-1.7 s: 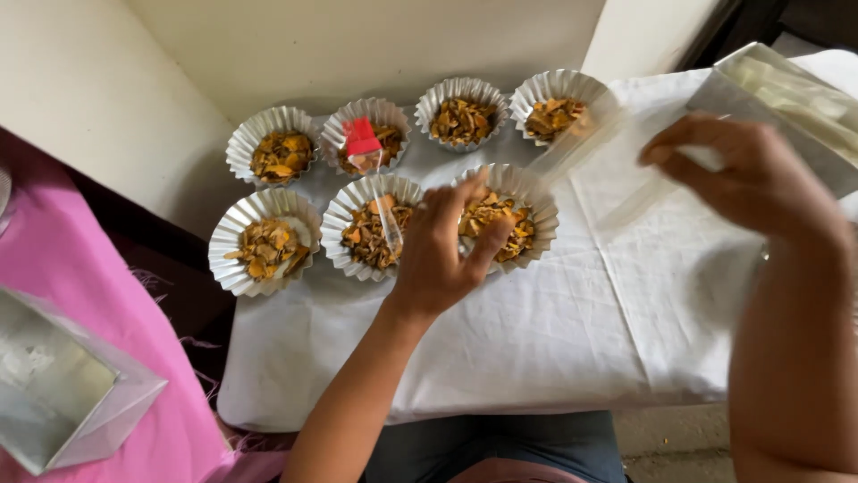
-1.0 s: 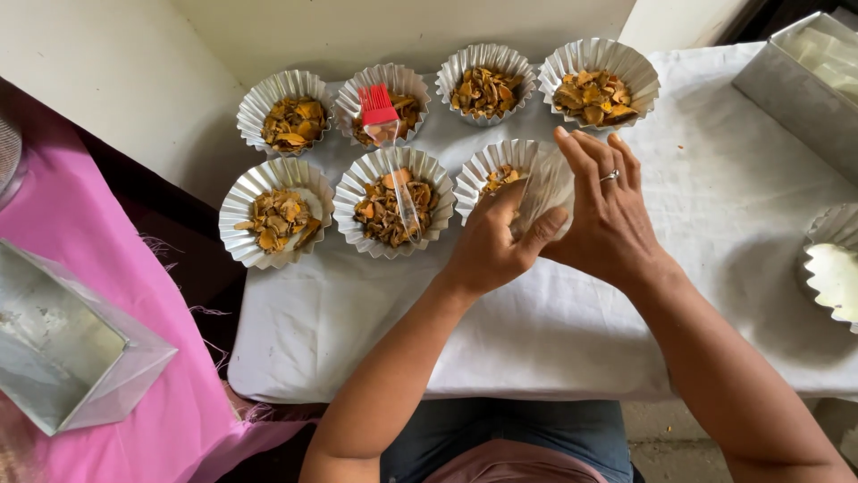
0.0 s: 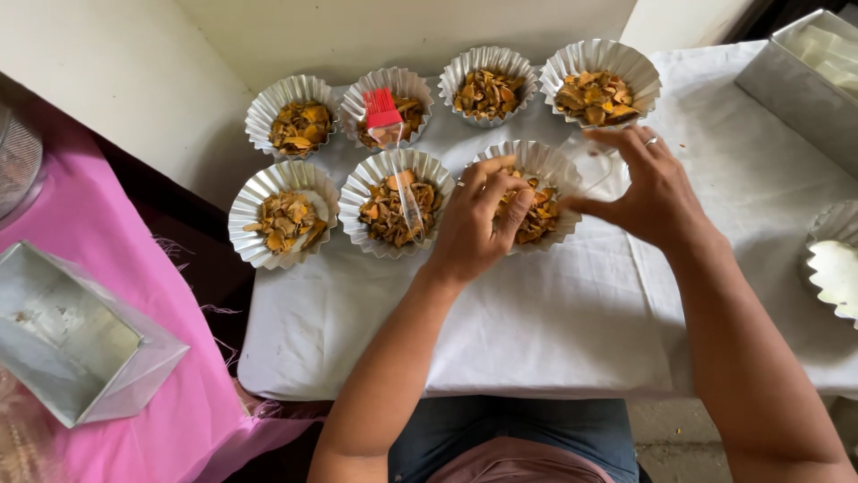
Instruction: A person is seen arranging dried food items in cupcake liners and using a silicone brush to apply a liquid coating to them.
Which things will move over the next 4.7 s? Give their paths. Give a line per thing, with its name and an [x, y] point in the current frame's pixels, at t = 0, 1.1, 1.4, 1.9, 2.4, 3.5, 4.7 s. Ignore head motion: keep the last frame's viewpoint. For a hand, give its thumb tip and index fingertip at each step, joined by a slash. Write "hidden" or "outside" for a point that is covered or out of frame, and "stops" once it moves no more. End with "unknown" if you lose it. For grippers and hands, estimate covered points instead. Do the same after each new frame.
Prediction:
clear plastic bag: [594, 168] [573, 182] [572, 182] [561, 191] [544, 197] [591, 161] [580, 189]
bunch of dried orange slices: [528, 209] [530, 234] [527, 234] [503, 199] [514, 195] [533, 236] [537, 246]
fluted metal tin: [523, 196] [531, 224] stops
left hand: [531, 202]/[526, 191] [522, 252]/[508, 219] [516, 237]/[506, 224] [513, 195]/[514, 191] [523, 191]/[521, 186] [520, 206]/[524, 160] [531, 250]/[528, 228]
right hand: [567, 208]/[587, 138] [555, 225]/[569, 148] [553, 227]/[566, 151] [547, 230]/[557, 146] [520, 235]/[543, 154] [555, 216]/[596, 118] [563, 230]/[565, 146]

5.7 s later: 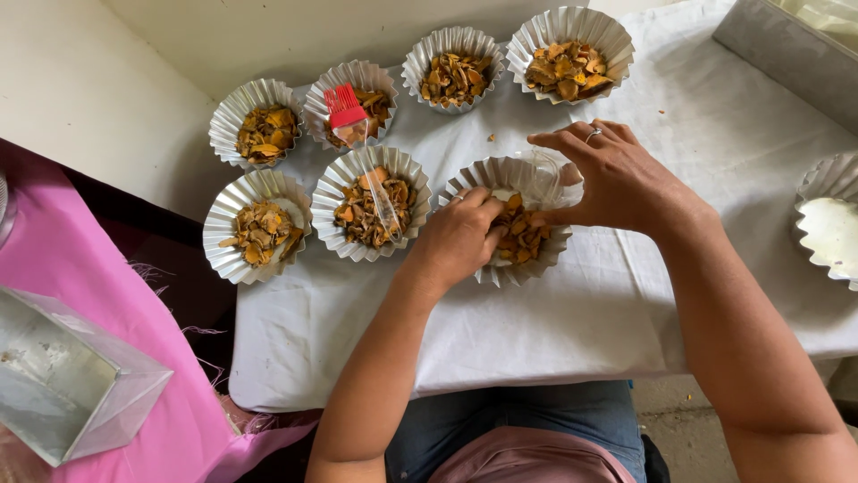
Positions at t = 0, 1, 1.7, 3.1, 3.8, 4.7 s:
clear plastic bag: [550, 177] [538, 193] [527, 193] [558, 153] [562, 159] [531, 187]
bunch of dried orange slices: [512, 228] [497, 204] [500, 203] [523, 230] [523, 222] [499, 176]
left hand: [491, 232]/[493, 218] [516, 207]/[509, 189] [493, 190]/[494, 176] [523, 249]/[527, 216] [504, 228]/[512, 212] [503, 182]/[487, 154]
right hand: [538, 224]/[530, 140] [524, 239]/[520, 154] [521, 242]/[520, 154] [535, 201]/[551, 106] [538, 205]/[546, 116] [520, 228]/[525, 141]

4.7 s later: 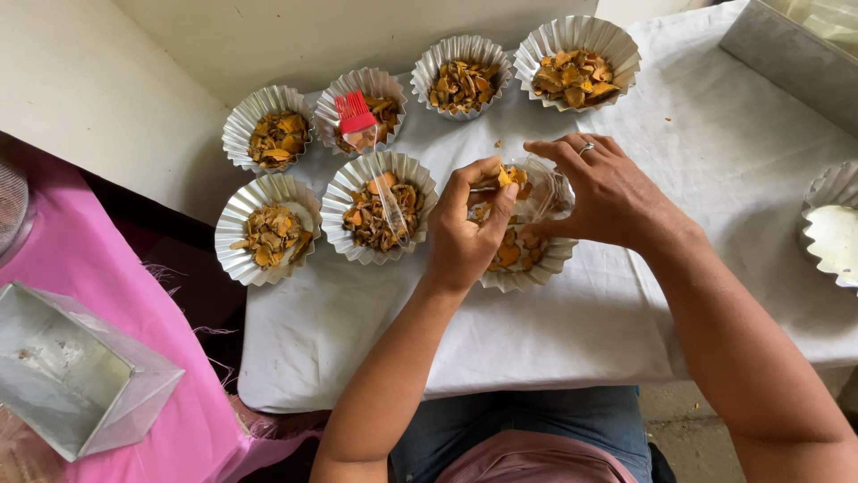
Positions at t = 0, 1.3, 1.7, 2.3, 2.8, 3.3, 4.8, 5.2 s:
clear plastic bag: [539, 192] [533, 198] [521, 211] [571, 157] [569, 161] [559, 164] [544, 178] [534, 192]
bunch of dried orange slices: [509, 181] [514, 248] [514, 248] [538, 240] [513, 244] [517, 243] [480, 184] [506, 189]
left hand: [512, 187]/[497, 160] [562, 240]/[531, 208] [548, 238]/[530, 222] [536, 256]/[549, 241] [497, 260]/[498, 223] [498, 256]/[503, 234] [483, 180]/[480, 158] [504, 188]/[504, 163]
right hand: [528, 233]/[534, 147] [518, 225]/[523, 166] [521, 241]/[517, 183] [543, 201]/[564, 118] [538, 207]/[556, 126] [538, 212]/[551, 133] [533, 227]/[541, 145] [519, 240]/[530, 153]

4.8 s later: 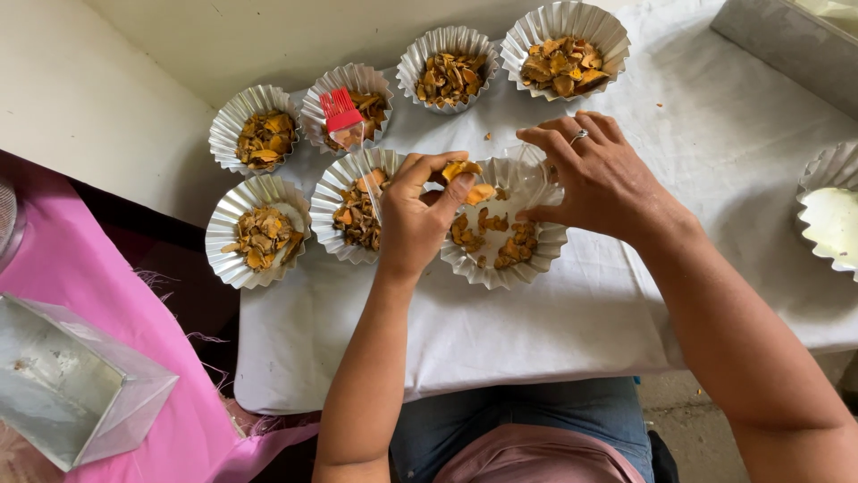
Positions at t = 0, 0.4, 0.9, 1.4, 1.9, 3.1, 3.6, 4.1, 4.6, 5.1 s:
clear plastic bag: [532, 170] [522, 185] [521, 180] [520, 180] [516, 188] [530, 184] [558, 148] [552, 152] [548, 163] [534, 168]
bunch of dried orange slices: [463, 180] [489, 184] [483, 184] [502, 243] [502, 243] [502, 243] [508, 243] [517, 239] [499, 237] [501, 236]
left hand: [469, 175]/[465, 153] [490, 182]/[489, 157] [498, 187]/[483, 161] [507, 197]/[501, 178] [548, 245]/[520, 203] [517, 216]/[515, 172] [492, 225]/[516, 220] [513, 249]/[527, 221] [488, 236]/[493, 213] [483, 240]/[493, 228]
right hand: [524, 220]/[528, 137] [510, 234]/[517, 145] [511, 225]/[519, 139] [513, 224]/[522, 139] [513, 227]/[518, 152] [520, 215]/[520, 137] [529, 180]/[545, 98] [524, 184]/[541, 100] [520, 193]/[528, 110] [515, 197]/[518, 117]

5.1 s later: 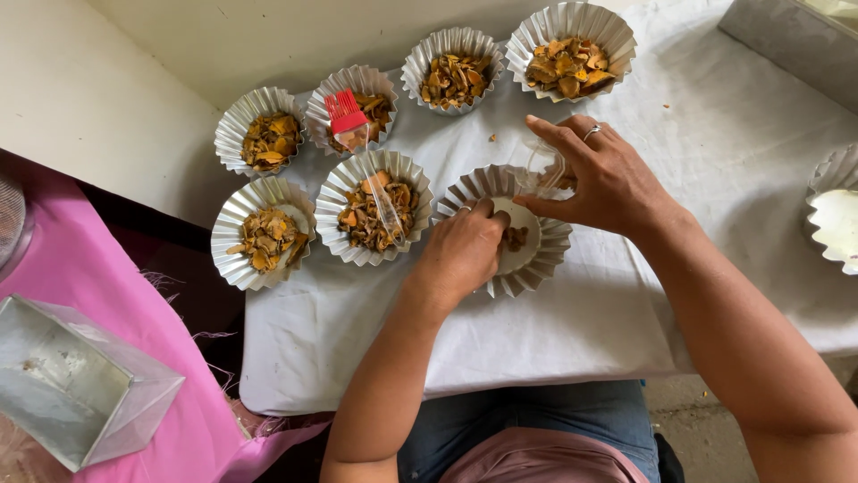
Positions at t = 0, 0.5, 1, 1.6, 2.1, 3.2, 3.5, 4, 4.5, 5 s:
clear plastic bag: [543, 169] [541, 172] [530, 186] [529, 186] [530, 189] [543, 159] [570, 127] [552, 145] stops
bunch of dried orange slices: [509, 237] [508, 238] [495, 188] [507, 191] [517, 189] [543, 167] [571, 137] [555, 152] stops
left hand: [491, 241]/[501, 229] [487, 239]/[496, 227] [505, 194]/[507, 172] [491, 198]/[515, 175] [519, 209]/[506, 191] [508, 199]/[496, 151] [518, 249]/[531, 243] [503, 283]/[495, 241] [506, 238]/[495, 233] [498, 246]/[494, 239]
right hand: [524, 199]/[527, 118] [523, 212]/[525, 129] [512, 234]/[521, 145] [512, 233]/[521, 146] [513, 231]/[522, 149] [534, 199]/[546, 107] [551, 168]/[579, 83] [542, 187]/[557, 97] [542, 189]/[553, 98] [540, 193]/[547, 103]

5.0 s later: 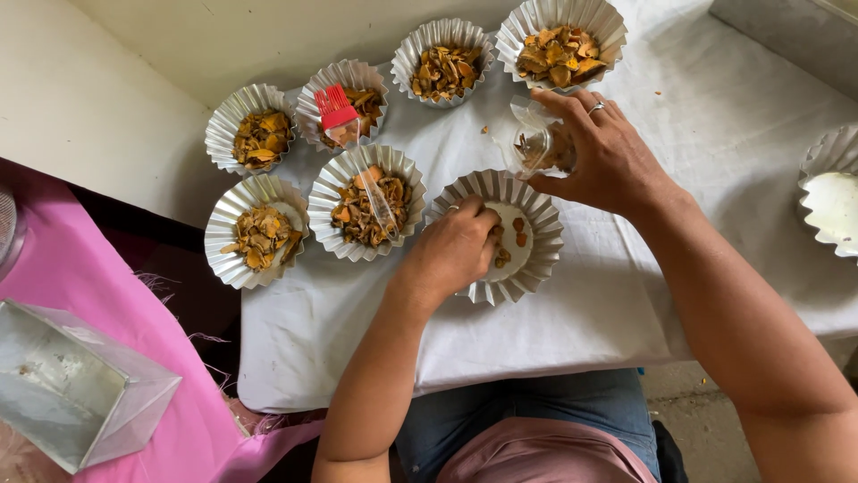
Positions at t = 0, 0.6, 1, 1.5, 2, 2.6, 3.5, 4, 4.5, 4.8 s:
clear plastic bag: [540, 142] [532, 147] [534, 159] [525, 177] [523, 171] [534, 152] [547, 141] [544, 146] [535, 154] [535, 157]
bunch of dried orange slices: [546, 148] [540, 153] [538, 162] [522, 178] [511, 174] [539, 155] [541, 149] [536, 152] [528, 159] [526, 161]
left hand: [492, 239]/[488, 233] [483, 239]/[495, 234] [466, 178]/[466, 162] [499, 181]/[501, 157] [469, 185]/[501, 157] [510, 177]/[523, 148] [498, 222]/[518, 227] [465, 237]/[485, 234] [482, 249]/[498, 239] [492, 262]/[501, 255]
right hand: [532, 185]/[536, 94] [529, 190]/[530, 102] [530, 200]/[525, 115] [517, 215]/[511, 131] [519, 211]/[515, 125] [527, 186]/[525, 108] [538, 182]/[544, 98] [535, 192]/[540, 104] [527, 197]/[536, 109] [530, 200]/[533, 112]

